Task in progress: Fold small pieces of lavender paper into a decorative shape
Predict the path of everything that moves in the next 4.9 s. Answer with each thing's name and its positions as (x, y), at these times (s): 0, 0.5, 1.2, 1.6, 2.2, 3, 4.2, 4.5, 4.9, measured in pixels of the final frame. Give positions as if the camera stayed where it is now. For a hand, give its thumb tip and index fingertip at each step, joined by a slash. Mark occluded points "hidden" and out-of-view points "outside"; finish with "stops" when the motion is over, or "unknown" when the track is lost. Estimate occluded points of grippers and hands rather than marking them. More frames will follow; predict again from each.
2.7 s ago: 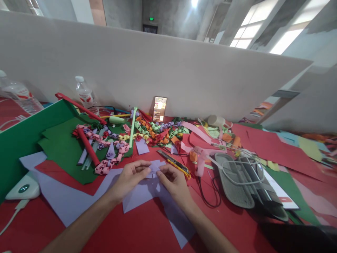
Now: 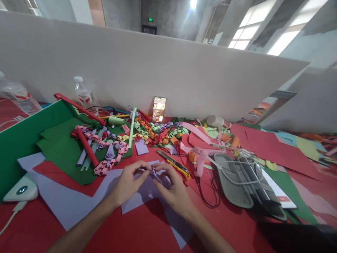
left hand: (150, 170)/(152, 171) (153, 175)/(154, 171) (155, 172)/(154, 176) (152, 170)/(152, 173) (153, 172)/(150, 165) (153, 173)/(156, 169) (154, 175)/(159, 177) (155, 181)/(156, 178) (153, 175)/(152, 173)
right hand: (156, 179)/(156, 172) (157, 179)/(158, 179) (159, 171)/(158, 168) (156, 179)/(152, 176) (158, 173)/(160, 173) (154, 180)/(151, 181) (154, 180)/(156, 176) (154, 178)/(155, 173) (153, 175)/(155, 181)

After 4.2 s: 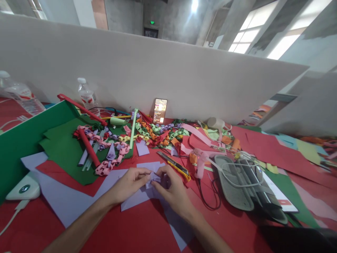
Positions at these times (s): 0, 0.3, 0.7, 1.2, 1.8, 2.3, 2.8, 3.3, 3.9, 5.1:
small folded lavender paper piece: (154, 178) (154, 176) (153, 175) (153, 175) (156, 169) (155, 169) (154, 171) (153, 171) (154, 171) (153, 174)
left hand: (155, 176)/(160, 177) (156, 182)/(157, 179) (154, 176)/(153, 173) (154, 177)/(152, 173) (151, 172)/(147, 174) (154, 170)/(159, 171) (155, 173)/(157, 180) (155, 172)/(156, 176) (153, 171)/(152, 177) (155, 174)/(157, 176)
right hand: (155, 181)/(157, 177) (155, 179)/(155, 174) (154, 176)/(155, 182) (154, 175)/(157, 184) (158, 173)/(161, 177) (155, 181)/(154, 172) (157, 177)/(154, 177) (159, 174)/(156, 174) (155, 178)/(157, 169) (157, 178)/(155, 178)

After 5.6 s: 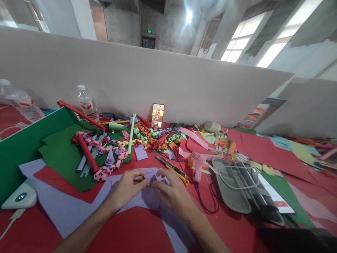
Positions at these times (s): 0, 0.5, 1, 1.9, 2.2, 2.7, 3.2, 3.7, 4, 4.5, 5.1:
small folded lavender paper piece: (151, 178) (153, 181) (152, 186) (147, 176) (148, 177) (151, 178) (149, 179) (150, 181) (150, 179) stops
left hand: (153, 179)/(154, 177) (155, 186)/(155, 183) (154, 188)/(153, 192) (149, 173)/(147, 170) (150, 176)/(148, 175) (150, 179)/(151, 175) (152, 184)/(153, 183) (154, 178)/(157, 181) (151, 173)/(156, 175) (153, 176)/(155, 178) (151, 179)/(153, 180)
right hand: (157, 187)/(150, 186) (154, 185)/(158, 176) (151, 195)/(154, 182) (152, 180)/(151, 184) (151, 182)/(151, 186) (156, 179)/(153, 184) (155, 179)/(152, 180) (156, 182)/(151, 179) (156, 185)/(150, 173) (155, 177)/(153, 177) (154, 179)/(154, 183)

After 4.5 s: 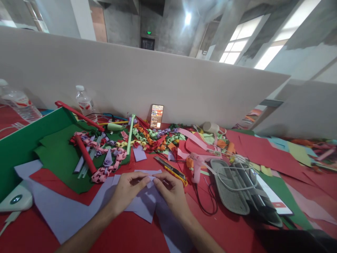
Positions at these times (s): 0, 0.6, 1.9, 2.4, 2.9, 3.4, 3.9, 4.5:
small folded lavender paper piece: (151, 181) (150, 179) (148, 161) (147, 159) (148, 163) (149, 163) (148, 163) (146, 162)
left hand: (151, 177)/(153, 179) (150, 180)/(151, 181) (148, 159)/(149, 161) (147, 160)/(147, 155) (148, 165)/(150, 160) (148, 165)/(151, 159) (148, 167)/(150, 161) (146, 163)/(146, 156)
right hand: (154, 179)/(152, 179) (152, 180)/(152, 184) (152, 159)/(152, 158) (150, 163)/(150, 163) (150, 167)/(150, 164) (152, 165)/(152, 161) stops

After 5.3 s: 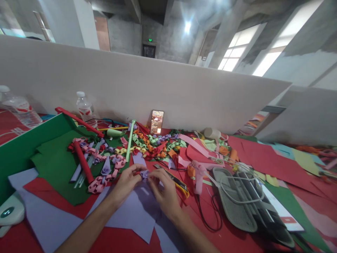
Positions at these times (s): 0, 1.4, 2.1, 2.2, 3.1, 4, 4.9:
small folded lavender paper piece: (145, 174) (151, 170) (148, 170) (148, 170) (148, 171) (147, 174) (149, 171)

